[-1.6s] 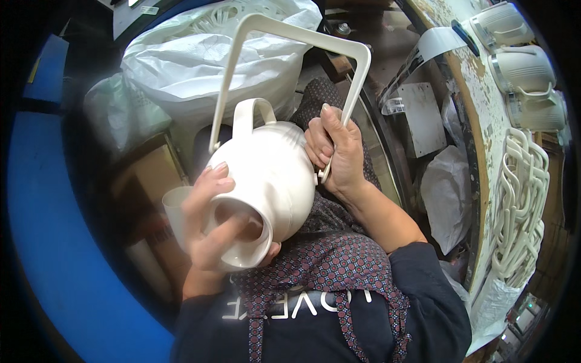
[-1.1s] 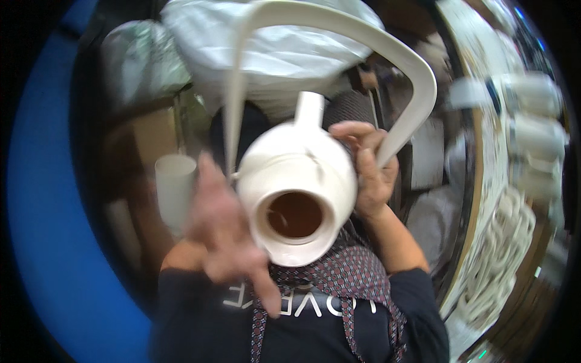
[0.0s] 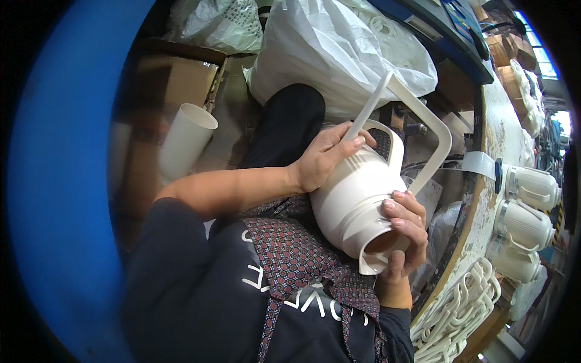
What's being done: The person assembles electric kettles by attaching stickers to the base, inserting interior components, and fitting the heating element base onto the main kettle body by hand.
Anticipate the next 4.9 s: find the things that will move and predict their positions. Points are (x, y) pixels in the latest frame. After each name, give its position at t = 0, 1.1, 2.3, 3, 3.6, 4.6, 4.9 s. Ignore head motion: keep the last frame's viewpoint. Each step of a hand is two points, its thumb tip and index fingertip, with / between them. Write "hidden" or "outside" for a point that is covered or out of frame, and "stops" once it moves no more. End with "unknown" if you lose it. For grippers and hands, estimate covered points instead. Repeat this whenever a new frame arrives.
cream kettle body: (361, 201) (514, 241) (515, 249) stops
cream U-shaped carry handle: (418, 107) (527, 221) hidden hidden hidden hidden hidden
cream kettle body: (186, 141) (186, 141) (186, 141) (186, 141) (236, 74) (405, 149) (390, 146)
white strip of stickers: (472, 163) (472, 163) (476, 170) (467, 178) stops
small shiny sticker: hidden hidden hidden (415, 207) (389, 104) (364, 210) (347, 202)
left hand: (358, 142)/(368, 140) (320, 155)/(324, 152) (320, 158)/(323, 150) (223, 90)/(216, 77) (253, 126)/(214, 107) (345, 226)/(338, 201) (336, 190)/(328, 189)
right hand: (392, 250)/(393, 217) (510, 254)/(506, 255) (455, 174)/(458, 172) (427, 214)/(430, 214) (399, 149)/(425, 110) (375, 215)/(381, 215) (358, 209)/(362, 208)

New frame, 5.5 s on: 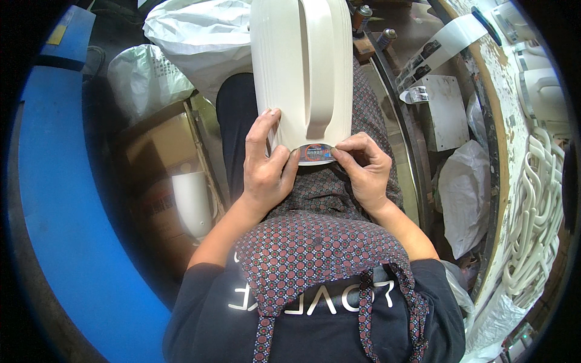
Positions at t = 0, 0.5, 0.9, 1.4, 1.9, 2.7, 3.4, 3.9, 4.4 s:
cream kettle body: (302, 77) (296, 50) (307, 134) (295, 182) (246, 153) (172, 110) (164, 91) (320, 121) (320, 117)
small shiny sticker: (315, 152) (293, 143) hidden hidden hidden (280, 73) hidden hidden hidden
translucent sealing ring: hidden hidden hidden hidden hidden hidden (369, 92) (377, 101) hidden
small cream plastic insert: hidden outside (235, 35) (238, 87) (244, 92) hidden hidden hidden hidden
left hand: (293, 149)/(287, 150) (281, 137)/(246, 93) (203, 93)/outside (243, 151)/(268, 6) (257, 158)/outside (98, 154)/(112, 124) (97, 117)/(115, 90) (328, 158)/(323, 64) (348, 153)/(292, 37)
right hand: (333, 152)/(339, 150) (284, 105)/(313, 61) (311, 30)/outside (232, 144)/(268, 125) (228, 106)/(238, 63) outside (358, 102)/(374, 95) (377, 117)/(368, 100) (345, 157)/(333, 141)

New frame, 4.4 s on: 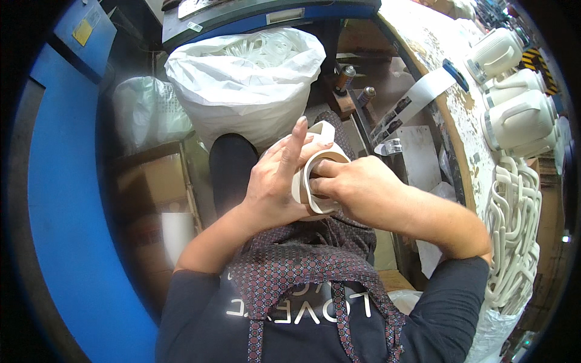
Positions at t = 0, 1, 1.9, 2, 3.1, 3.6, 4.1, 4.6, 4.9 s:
cream kettle body: (313, 172) (347, 102) outside (132, 1) outside stops
cream kettle body: outside outside outside outside (293, 180) (272, 155) (242, 146) (241, 158) (259, 165)
chrome-banded kettle base: hidden hidden hidden hidden (418, 355) (406, 351) (410, 187) (376, 206) (405, 143)
left hand: (333, 200)/(302, 115) (214, 28)/(215, 30) (149, 58)/(141, 49) (150, 67)/(141, 58) (174, 100)/(194, 91) (184, 95)/(195, 84) (137, 150)/(164, 127) (149, 158)/(166, 143) (168, 159)/(183, 143)
right hand: (330, 203)/(321, 191) (389, 95)/(376, 80) outside outside (360, 199)/(354, 183) (422, 343)/(428, 340) (401, 198)/(427, 168) (356, 241)/(356, 210) (387, 179)/(412, 132)

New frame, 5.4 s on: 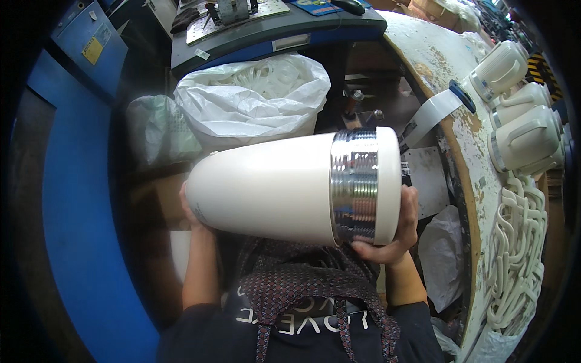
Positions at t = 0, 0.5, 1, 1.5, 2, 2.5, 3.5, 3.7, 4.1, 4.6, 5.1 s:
cream kettle body: (268, 188) (268, 178) (253, 177) (231, 165) (324, 154) (325, 202) (359, 225) (304, 233) (258, 208) (252, 191) (241, 211)
chrome-banded kettle base: (365, 186) (386, 173) (336, 176) (313, 169) (406, 144) (366, 223) hidden hidden hidden hidden hidden
cream U-shaped carry handle: hidden hidden hidden hidden hidden hidden (324, 223) (250, 266) (316, 108) (276, 92) (290, 111)
left hand: (186, 183)/(202, 170) (159, 186)/(175, 162) (175, 180)/(189, 165) (139, 181)/(154, 156) (160, 180)/(181, 144) (248, 221)/(251, 204) (334, 235)/(324, 205) (278, 250)/(269, 206) (270, 250)/(243, 236) (268, 277)/(246, 213) (271, 178)/(274, 153)
right hand: (349, 241)/(398, 186) (379, 200)/(398, 154) (323, 235)/(371, 176) (336, 225)/(347, 177) (412, 164)/(416, 135) (461, 145)/(461, 135) (372, 300)/(369, 264) (322, 214)/(330, 190) (325, 166)/(332, 185) (311, 182)/(322, 184) (317, 205)/(305, 184)

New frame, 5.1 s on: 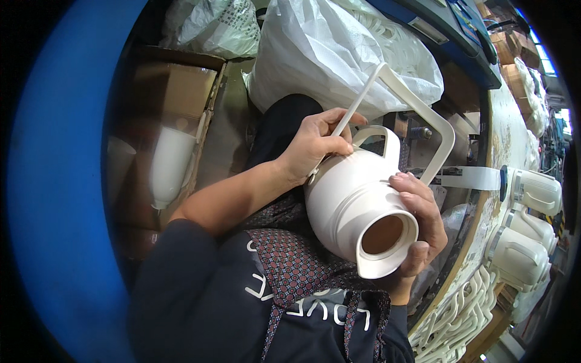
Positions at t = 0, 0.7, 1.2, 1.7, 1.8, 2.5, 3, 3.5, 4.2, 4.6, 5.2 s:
cream kettle body: (359, 207) (399, 252) (356, 227) (511, 285) (511, 288) (532, 227) stops
chrome-banded kettle base: hidden hidden hidden (469, 239) (472, 269) (507, 218) stops
cream U-shaped carry handle: (416, 102) (450, 159) (504, 90) (517, 260) (516, 264) hidden hidden hidden hidden hidden hidden
white strip of stickers: (468, 178) (468, 178) (468, 178) (468, 178) (468, 178) (468, 178) (473, 179) (479, 182) (438, 200) (419, 221) (405, 218)
left hand: (350, 149)/(363, 122) (336, 239)/(373, 191) (426, 100)/(465, 109) (327, 182)/(329, 180) (329, 180)/(332, 175) (389, 142)/(390, 140) (458, 172)/(448, 178) (459, 176)/(448, 180) (443, 189)/(431, 181) (402, 223)/(417, 210) (400, 208)/(410, 197)
right hand: (426, 241)/(403, 195) (382, 280)/(378, 264) (394, 256)/(420, 223) (495, 313)/(494, 310) (502, 302)/(500, 302) (489, 222)/(500, 226) (453, 183)/(464, 182) (460, 188)/(463, 187) (420, 221)/(425, 225) (380, 225)/(385, 224) (390, 257)/(423, 258)

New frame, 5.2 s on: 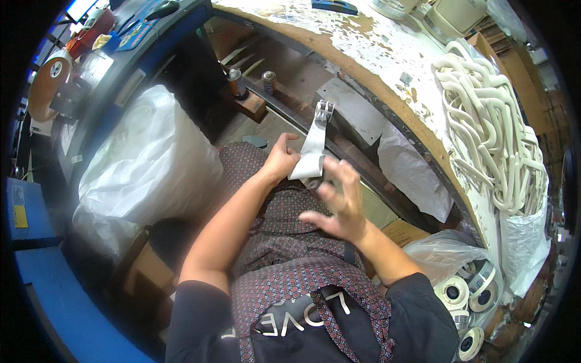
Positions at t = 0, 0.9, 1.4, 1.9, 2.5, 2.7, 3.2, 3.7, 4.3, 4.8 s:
white strip of stickers: (311, 156) (263, 190) (340, 121) (336, 110) (314, 99) (309, 90) (316, 88) (334, 94) (349, 71) (349, 71)
small blue block tool: (334, 6) (334, 6) (334, 6) (334, 6) (334, 6) (330, 2) (350, 20) (367, 18) (369, 3) (330, 35)
small shiny sticker: hidden (263, 265) (348, 144) outside outside outside outside outside (360, 1) (257, 171)
left hand: (299, 156)/(297, 138) (177, 249)/(223, 171) (293, 175)/(305, 141) (341, 118)/(342, 84) (319, 75)/(320, 77) (311, 63)/(311, 64) (322, 42)/(323, 40) (350, 37)/(338, 22) (327, 56)/(333, 36) (265, 335)/(260, 326)
right hand: (304, 219)/(316, 188) (261, 227)/(258, 227) (355, 162)/(478, 65) (370, 61)/outside (349, 12)/outside (332, 12)/outside (345, 28)/outside (360, 26)/(385, 4) (365, 18)/(365, 14) (272, 157)/(272, 151)

